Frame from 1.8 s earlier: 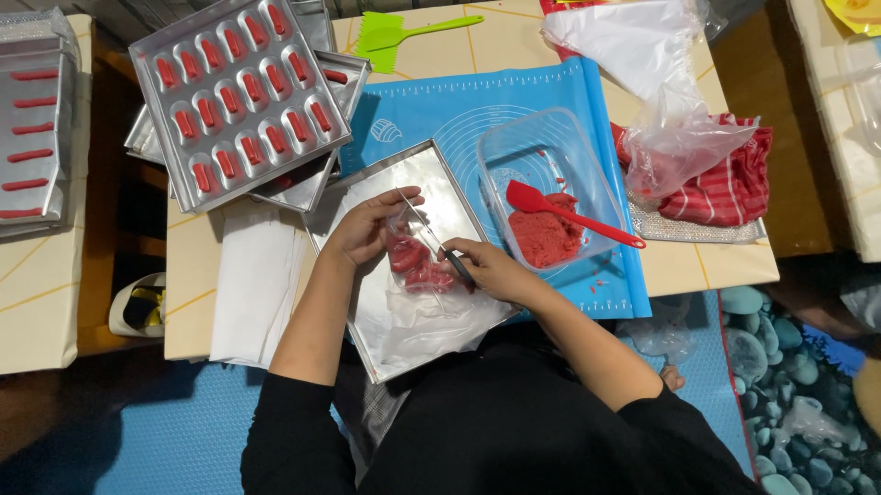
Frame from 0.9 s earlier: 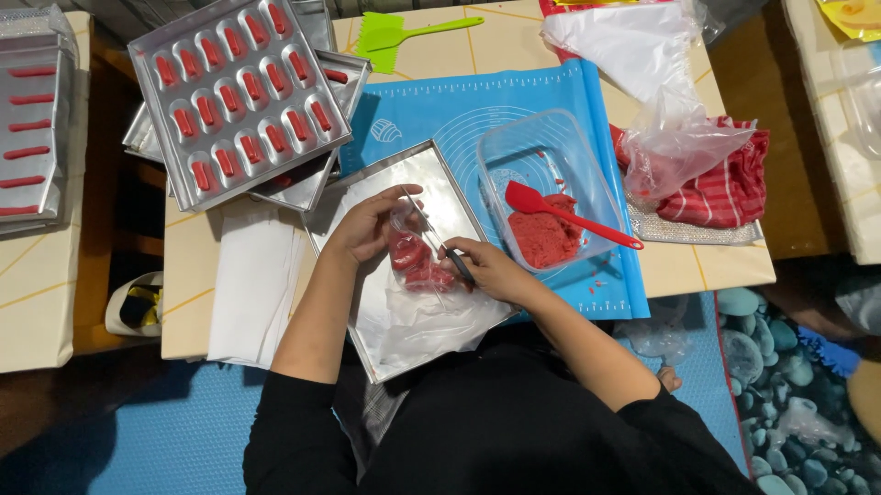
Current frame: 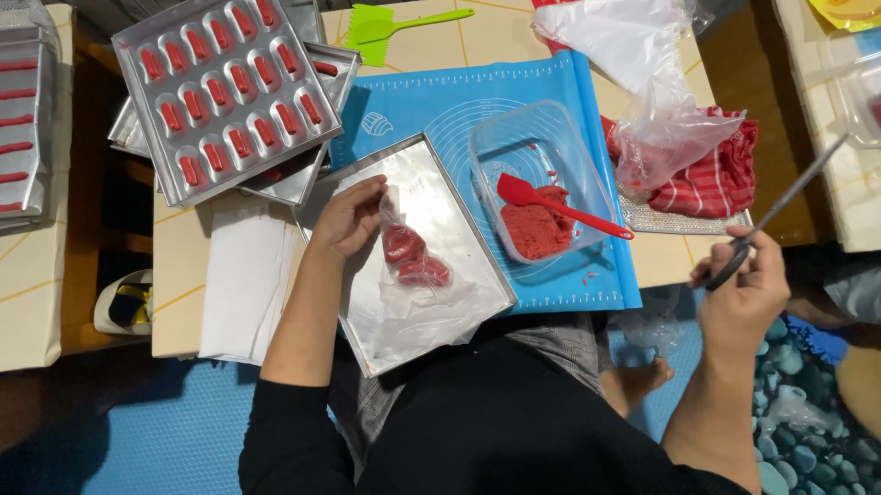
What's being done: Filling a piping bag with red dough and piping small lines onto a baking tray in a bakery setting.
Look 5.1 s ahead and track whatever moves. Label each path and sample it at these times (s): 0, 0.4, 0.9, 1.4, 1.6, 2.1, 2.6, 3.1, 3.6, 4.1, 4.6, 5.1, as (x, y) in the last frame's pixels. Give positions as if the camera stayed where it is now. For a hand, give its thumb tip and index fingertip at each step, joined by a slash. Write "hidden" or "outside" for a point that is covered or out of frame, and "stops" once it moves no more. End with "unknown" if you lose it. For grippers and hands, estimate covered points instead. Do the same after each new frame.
black-handled scissors: (754, 234) (695, 256) (679, 257) stops
clear piping bag with red dough: (418, 272) (417, 274) (417, 274) (425, 254) (413, 223) (419, 219) (429, 243) (413, 243) (421, 231) (416, 242) (425, 205) (427, 219)
left hand: (373, 187)/(381, 178) (293, 358)/(304, 351) (369, 360)/(345, 333) (386, 242)/(394, 248) (375, 199)/(388, 218) (367, 192)/(385, 206) (411, 278)/(388, 256) (352, 197)/(356, 212) (363, 215)/(366, 204) (357, 209)/(379, 205) (369, 192)/(394, 186) (368, 186)/(409, 186)
right hand: (720, 244)/(731, 231) (676, 255)/(694, 271) (657, 257)/(695, 254) (466, 269)/(475, 224) (413, 294)/(429, 223) (568, 228)/(555, 229) (454, 226)/(454, 215) (447, 242)/(447, 243) (483, 194)/(468, 205) (470, 229)/(504, 191) (432, 259)/(428, 193) (477, 217)/(472, 165)

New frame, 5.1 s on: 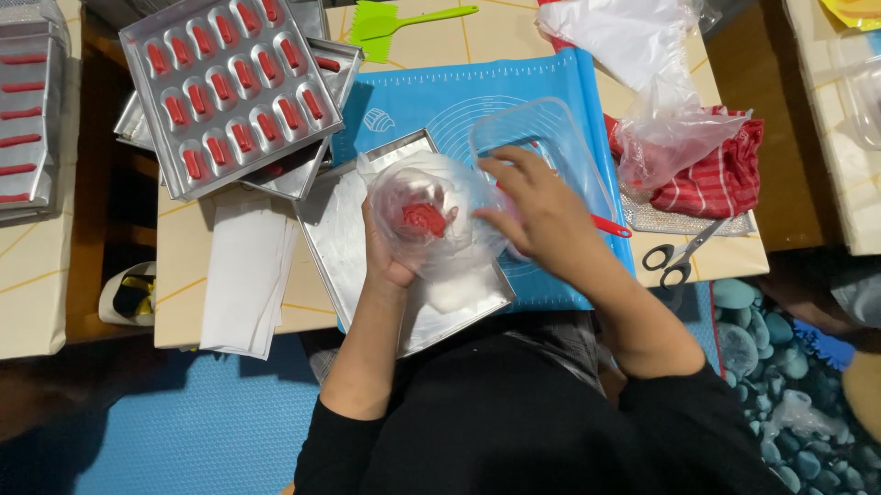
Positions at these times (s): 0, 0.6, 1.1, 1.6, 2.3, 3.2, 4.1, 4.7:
clear piping bag with red dough: (429, 216) (458, 260) (472, 269) (471, 267) (471, 263) (462, 252) (454, 238) (463, 231)
red spatula: (602, 224) (592, 176) (594, 192) (580, 198) (560, 205) (546, 207) (531, 223) (564, 165)
clear plastic tub of red dough: (541, 173) (541, 173) (541, 173) (541, 173) (541, 173) (524, 173) (529, 196) (543, 192)
left hand: (370, 181)/(411, 181) (470, 218)/(465, 230) (442, 203)/(489, 197) (443, 201)/(486, 194) (442, 197)/(485, 190) (433, 189)/(481, 179) (427, 171)/(477, 155) (437, 163)/(485, 145)
right hand: (478, 212)/(474, 160) (625, 210)/(604, 178) (614, 213)/(599, 203) (597, 218)/(593, 213) (567, 216)/(557, 216) (551, 211)/(537, 211) (546, 227)/(530, 226) (588, 178)/(567, 168)

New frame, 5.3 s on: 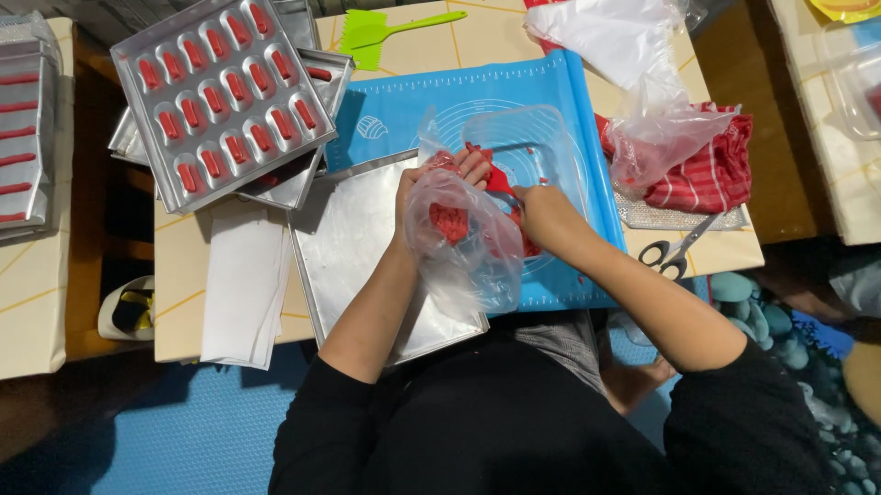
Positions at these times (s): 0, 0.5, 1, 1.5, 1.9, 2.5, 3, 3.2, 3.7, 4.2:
clear piping bag with red dough: (457, 231) (459, 234) (431, 227) (444, 227) (454, 221) (427, 221) (418, 207) (425, 208) (404, 221) (405, 223)
red spatula: (513, 194) (511, 188) (538, 175) (517, 169) (499, 165) (548, 148) (485, 212) (520, 183) (524, 76) (524, 76)
clear plastic tub of red dough: (526, 186) (516, 177) (516, 177) (516, 177) (516, 177) (516, 177) (516, 177) (516, 177) (517, 170) (518, 69)
left hand: (421, 167)/(466, 147) (424, 170)/(466, 147) (380, 173)/(409, 155) (444, 181)/(447, 181) (449, 175)/(454, 167) (390, 178)/(403, 173) (385, 176)/(410, 184) (374, 196)/(399, 177) (339, 205)/(377, 185) (348, 200)/(382, 190)
right hand: (526, 206)/(514, 198) (524, 195)/(506, 182) (554, 190)/(537, 172) (533, 192)/(533, 188) (490, 174)/(514, 173) (492, 137)/(526, 139) (443, 215)/(447, 179) (509, 185)/(492, 152) (479, 256)/(501, 237) (492, 131)/(501, 141)

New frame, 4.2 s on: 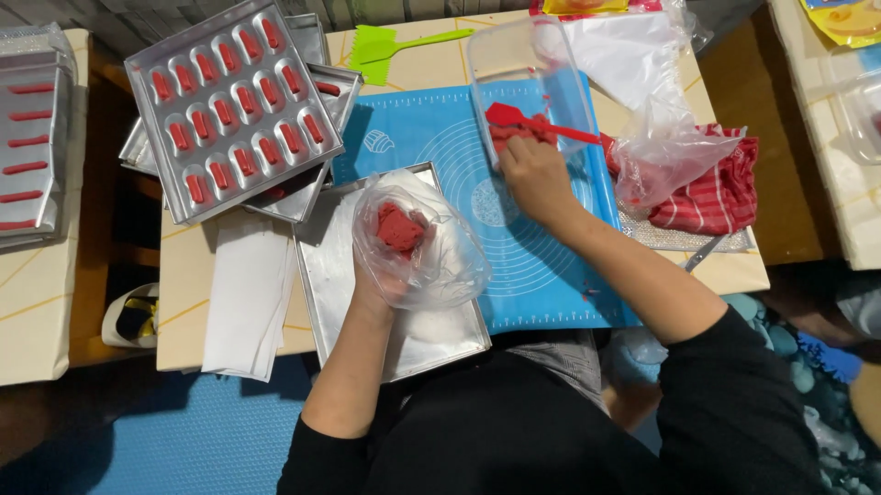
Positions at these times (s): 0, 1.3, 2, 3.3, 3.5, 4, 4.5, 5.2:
clear piping bag with red dough: (413, 239) (436, 253) (469, 157) (471, 221) (466, 233) (466, 237) (466, 199) (485, 227)
left hand: (357, 216)/(391, 206) (386, 220)/(422, 215) (409, 140)/(433, 133) (388, 179)/(414, 186) (405, 175)/(419, 174) (456, 189)/(435, 173) (406, 183)/(405, 181) (473, 205)/(457, 202)
right hand: (501, 152)/(510, 162) (461, 219)/(459, 209) (559, 94)/(554, 91) (494, 243)/(496, 212) (469, 254)/(491, 222) (454, 236)/(477, 227) (505, 222)/(520, 213) (495, 276)/(493, 252)

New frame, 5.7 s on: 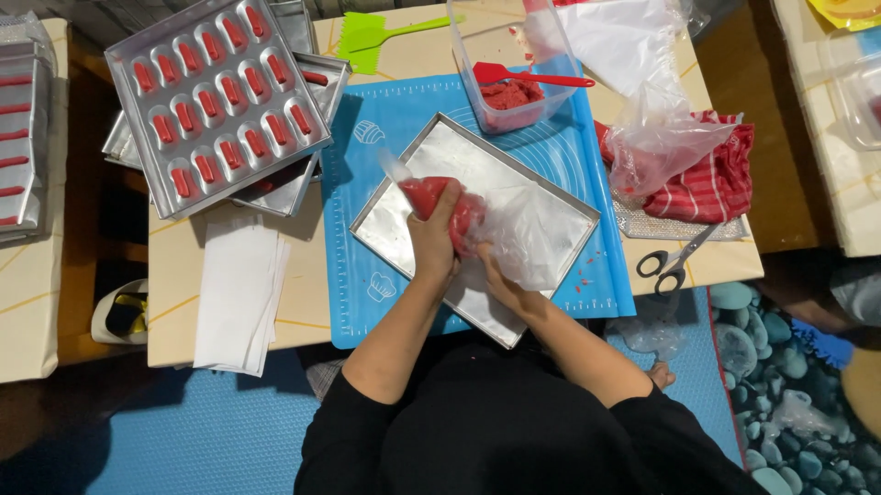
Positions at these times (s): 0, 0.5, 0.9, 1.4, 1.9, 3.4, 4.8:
clear piping bag with red dough: (475, 220) (461, 224) (468, 221) (447, 232) (466, 223) (469, 241) (441, 249)
left hand: (458, 179)/(441, 188) (412, 172)/(409, 182) (484, 213)/(469, 191) (400, 177)/(422, 186) (397, 180)/(428, 181) (445, 220)/(441, 218) (411, 196)/(403, 193)
right hand: (481, 249)/(479, 255) (479, 255)/(471, 254) (477, 237)/(473, 223) (456, 253)/(463, 233) (494, 224)/(497, 204) (477, 244)/(494, 230) (470, 284)/(488, 281)

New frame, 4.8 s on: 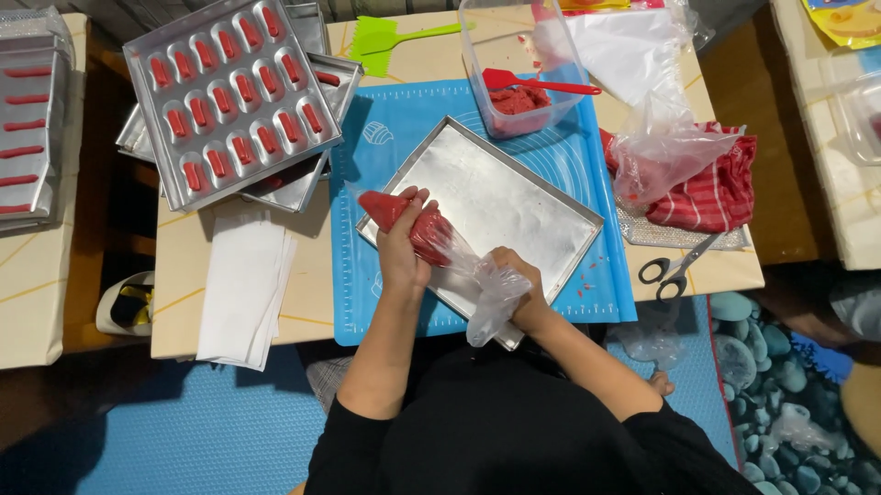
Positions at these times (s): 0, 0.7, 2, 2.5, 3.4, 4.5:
clear piping bag with red dough: (445, 247) (452, 250) (456, 223) (483, 235) (474, 233) (473, 240)
left hand: (416, 195)/(408, 192) (393, 195)/(402, 193) (419, 194)/(415, 196) (428, 214)/(450, 216) (499, 238)/(474, 212) (480, 216)/(462, 212)
right hand: (473, 283)/(490, 280) (490, 270)/(502, 268) (480, 262)/(462, 259) (531, 197)/(524, 229) (496, 216)/(515, 252) (446, 257)/(479, 246)

